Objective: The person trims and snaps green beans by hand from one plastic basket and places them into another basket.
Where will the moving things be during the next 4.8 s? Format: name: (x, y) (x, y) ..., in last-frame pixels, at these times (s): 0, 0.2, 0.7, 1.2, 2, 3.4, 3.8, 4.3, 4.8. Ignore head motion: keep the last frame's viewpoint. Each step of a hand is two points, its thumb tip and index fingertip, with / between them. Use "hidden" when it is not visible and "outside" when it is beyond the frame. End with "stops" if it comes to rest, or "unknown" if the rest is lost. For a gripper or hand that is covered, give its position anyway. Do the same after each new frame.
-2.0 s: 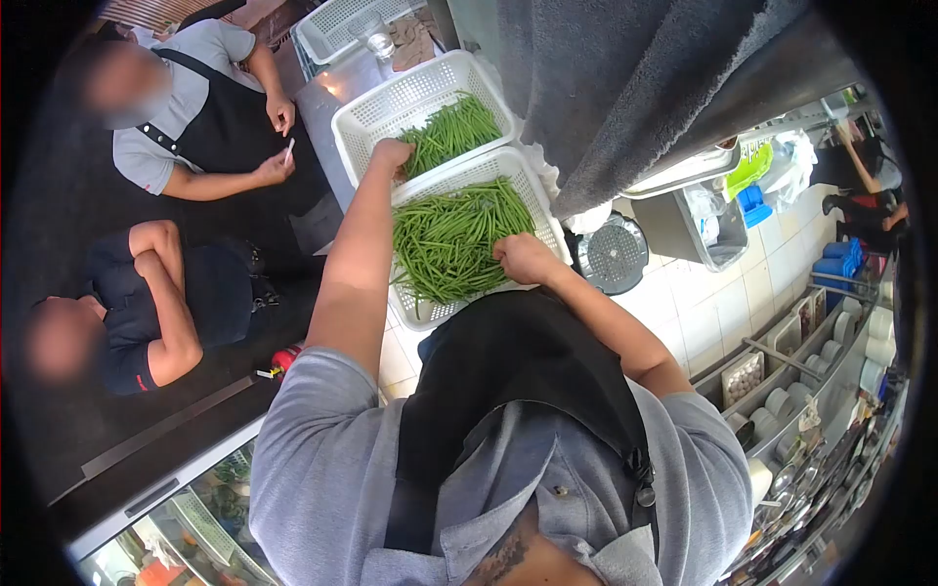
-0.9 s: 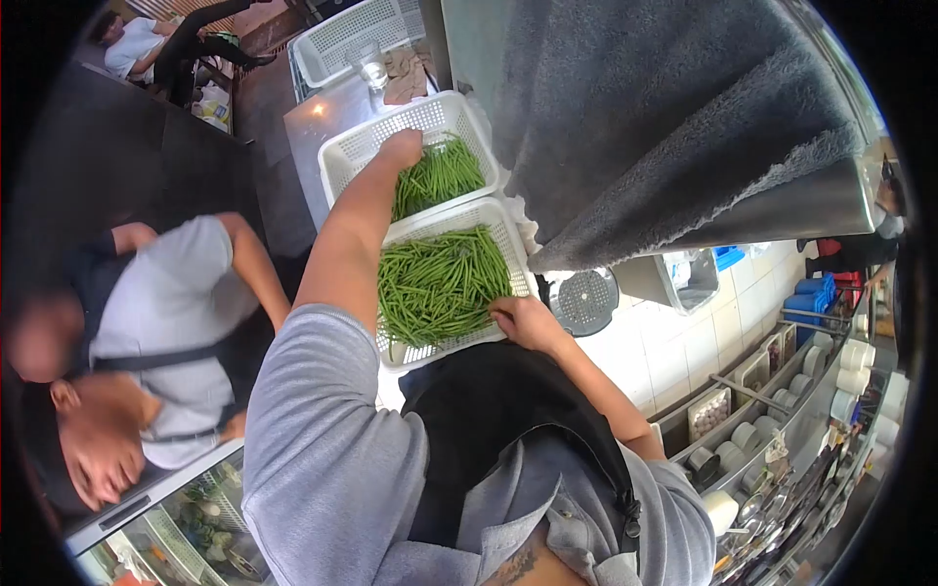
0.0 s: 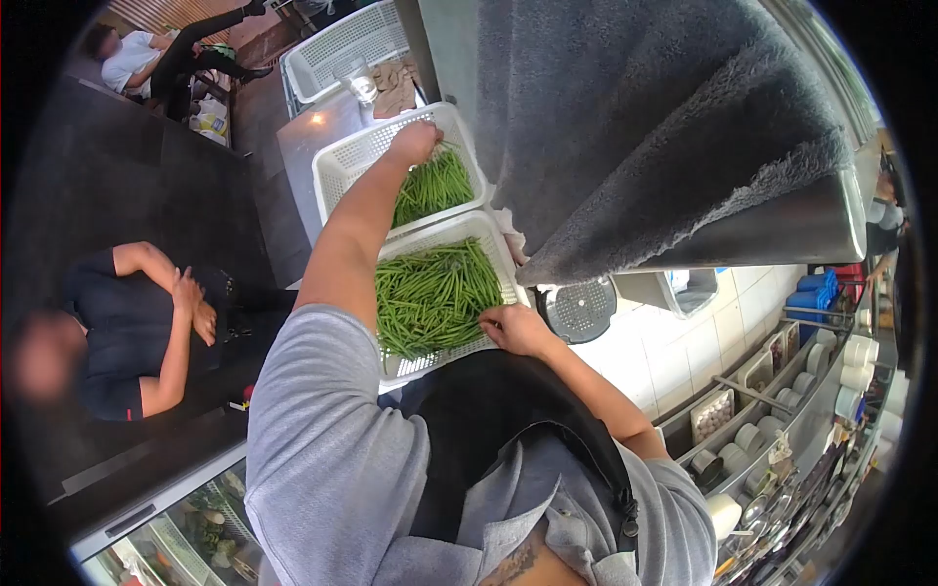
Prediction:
left hand: (434, 143)/(437, 140) (403, 136)/(400, 138) (394, 172)/(370, 178) (422, 154)/(409, 149) (455, 151)/(453, 148) (383, 254)/(383, 243) (424, 287)/(422, 267) (426, 281)/(430, 272) (426, 296)/(428, 302)
right hand: (487, 325)/(485, 321) (484, 325)/(484, 320) (474, 329)/(479, 323) (472, 321)/(479, 319) (477, 312)/(485, 315) (466, 253)/(464, 253) (426, 276)/(425, 272) (429, 270)/(429, 261) (432, 292)/(437, 290)

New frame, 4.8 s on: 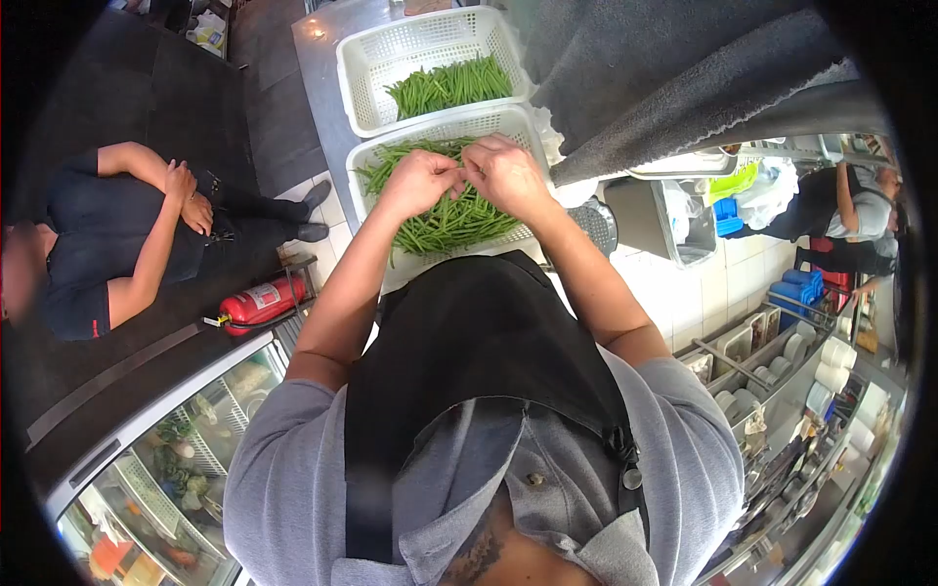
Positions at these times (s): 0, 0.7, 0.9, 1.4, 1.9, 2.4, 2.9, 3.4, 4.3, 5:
bunch of green beans: hidden hidden hidden hidden (455, 167) (416, 137) (412, 136) (435, 126) (456, 164) (430, 135)
green bean: (460, 167) (450, 147) (467, 140) (444, 141) hidden hidden hidden hidden hidden hidden
green bean: hidden hidden hidden hidden (469, 167) (443, 156) (456, 134) hidden hidden hidden
left hand: (459, 173)/(460, 181) (421, 129)/(429, 130) (430, 139)/(442, 137) (420, 147)/(428, 149) (481, 173)/(478, 163) (426, 121)/(441, 124) (425, 116)/(442, 118) (454, 127)/(453, 131) (481, 167)/(469, 157) (448, 129)/(457, 131)
right hand: (472, 165)/(477, 163) (481, 157)/(473, 158) (499, 134)/(495, 135) (485, 187)/(490, 191) (490, 161)/(486, 160) (486, 179)/(490, 178) (483, 148)/(478, 153) (496, 170)/(491, 169) (494, 150)/(487, 145) (478, 163)/(476, 168)

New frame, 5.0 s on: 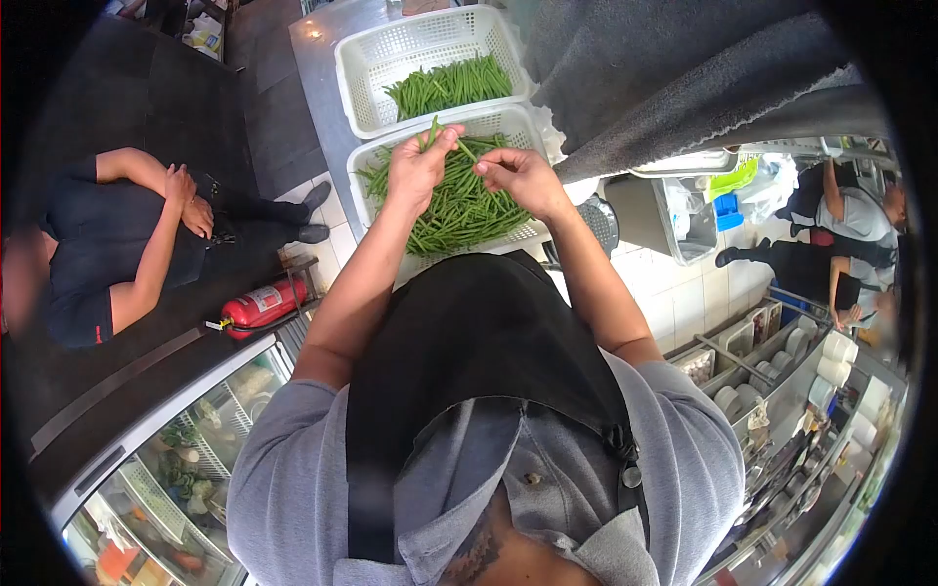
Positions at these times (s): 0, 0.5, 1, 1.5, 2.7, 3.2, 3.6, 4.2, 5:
bunch of green beans: (431, 136) (432, 148) (408, 146) (428, 155) (449, 156) (404, 139) (394, 140) (443, 160) (429, 144)
green bean: hidden hidden hidden hidden hidden (455, 154) (428, 160) hidden hidden
left hand: (449, 129)/(458, 132) (452, 137)/(458, 134) (421, 134)/(437, 147) (452, 152)/(456, 158) (473, 172)/(469, 172) (435, 131)/(430, 134) (410, 130)/(426, 130) (462, 163)/(456, 154) (452, 144)/(467, 156)
right hand: (480, 163)/(478, 169) (495, 131)/(486, 134) (499, 158)/(488, 156) (498, 159)/(490, 158) (484, 145)/(489, 144) (482, 168)/(477, 174) (502, 156)/(493, 147) (479, 159)/(477, 157) (484, 172)/(476, 174)

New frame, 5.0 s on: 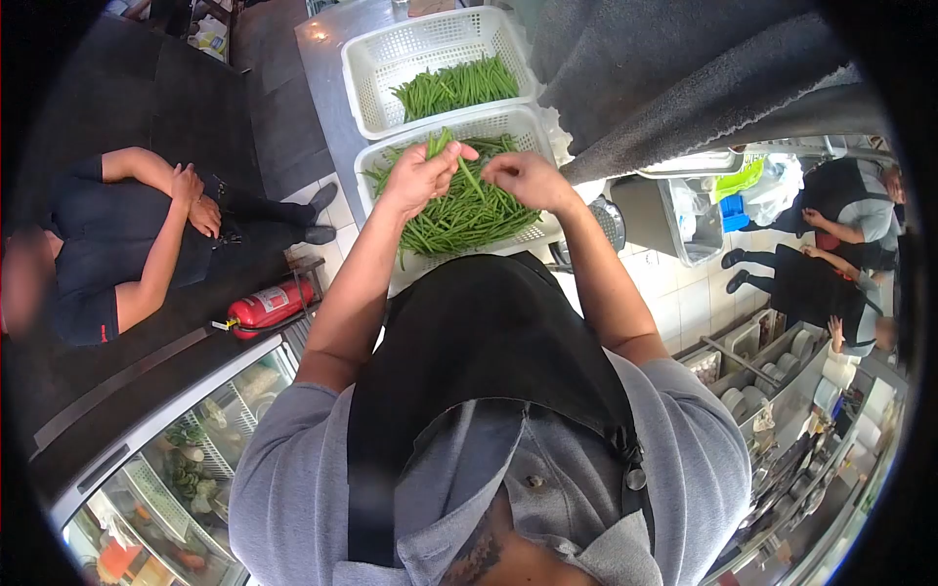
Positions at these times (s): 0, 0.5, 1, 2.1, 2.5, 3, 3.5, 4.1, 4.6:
bunch of green beans: (437, 145) (413, 135) (403, 142) (462, 150) (409, 132) (413, 144) (408, 146) (453, 171) (462, 154)
green bean: (469, 174) (463, 144) (436, 159) hidden hidden hidden hidden hidden hidden
left hand: (460, 145)/(474, 157) (433, 124)/(451, 130) (416, 129)/(436, 139) (491, 155)/(489, 152) (429, 119)/(440, 118) (434, 130)/(447, 131) (428, 139)/(444, 144) (472, 167)/(471, 157) (489, 164)/(483, 157)
right hand: (492, 173)/(484, 175) (484, 162)/(481, 160) (514, 149)/(507, 141) (516, 118)/(506, 127) (484, 163)/(478, 159) (492, 137)/(485, 146) (496, 171)/(494, 169) (500, 166)/(499, 164) (494, 138)/(489, 137)

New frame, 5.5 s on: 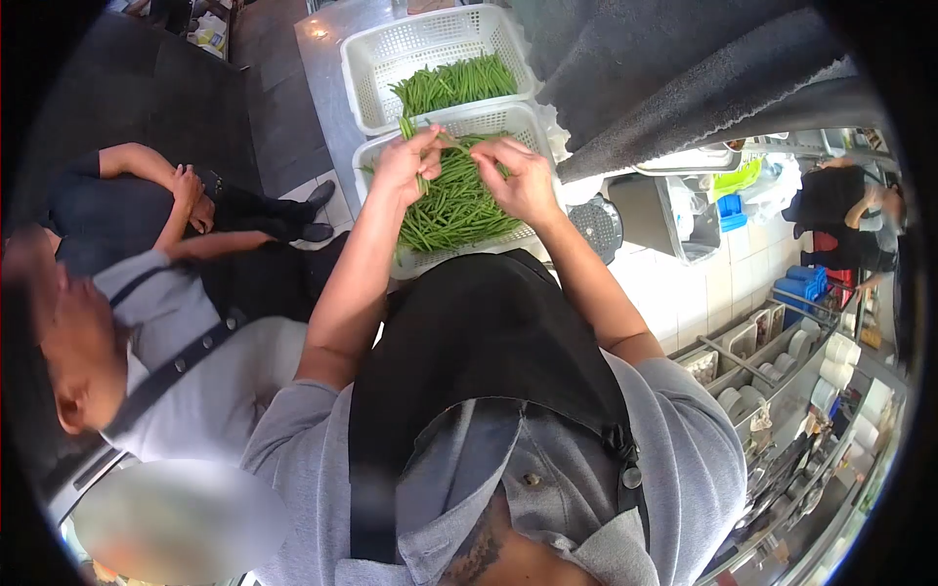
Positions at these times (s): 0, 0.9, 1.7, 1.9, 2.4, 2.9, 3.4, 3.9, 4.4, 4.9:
bunch of green beans: (409, 132) (436, 180) (407, 140) (396, 138) (381, 149) (390, 159) (436, 155) (409, 142) (373, 147) (349, 153)
green bean: hidden hidden hidden hidden hidden hidden hidden (455, 150) (408, 151) hidden
left hand: (433, 119)/(438, 127) (452, 189)/(448, 182) (437, 130)/(445, 133) (424, 125)/(435, 128) (403, 131)/(418, 134) (410, 149)/(420, 158) (465, 157)/(451, 166) (439, 132)/(444, 135) (398, 126)/(412, 126) (370, 142)/(386, 143)
right hand: (477, 160)/(477, 152) (473, 187)/(475, 184) (483, 163)/(480, 158) (481, 159)/(479, 152) (474, 147)/(473, 153) (452, 173)/(450, 170) (462, 137)/(460, 133) (471, 160)/(466, 155) (474, 161)/(475, 164) (426, 173)/(428, 170)

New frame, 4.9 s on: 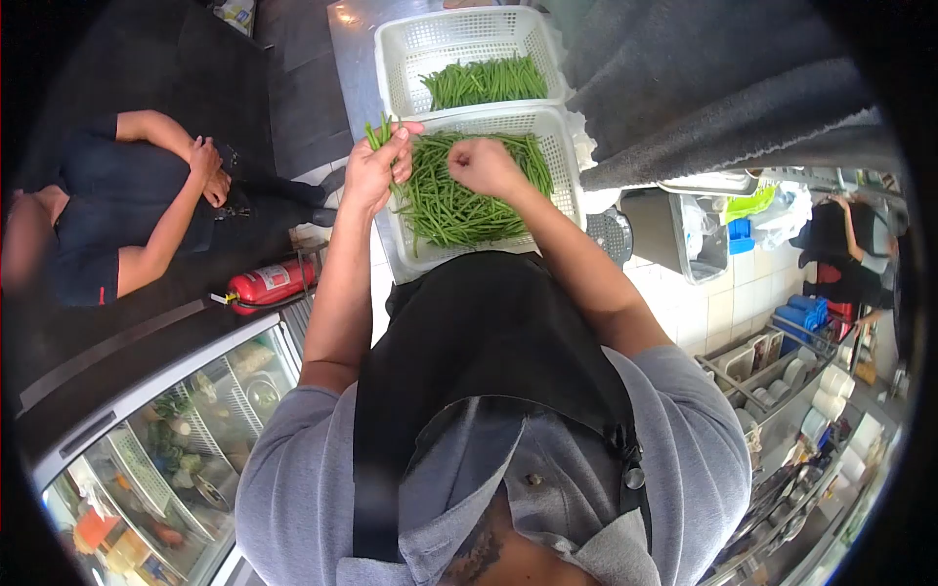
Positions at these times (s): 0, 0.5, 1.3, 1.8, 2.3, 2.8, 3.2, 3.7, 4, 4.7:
bunch of green beans: (380, 138) (458, 147) (432, 120) (419, 129) (379, 135) (448, 160) (434, 131) (431, 143) (374, 137) (441, 158)
green bean: hidden hidden (485, 133) (474, 129) (410, 176) hidden hidden hidden hidden hidden
left hand: (402, 128)/(418, 132) (488, 157)/(474, 157) (463, 108)/(473, 111) (452, 112)/(463, 117) (399, 118)/(416, 119) (470, 169)/(459, 162) (471, 129)/(473, 129) (467, 135)/(472, 134) (402, 122)/(417, 131) (467, 163)/(457, 159)
right hand: (453, 167)/(454, 163) (488, 124)/(484, 118) (499, 148)/(491, 146) (494, 140)/(484, 148) (462, 176)/(449, 172) (478, 154)/(479, 153) (499, 150)/(494, 155) (496, 143)/(494, 149) (439, 172)/(425, 165) (473, 142)/(469, 136)

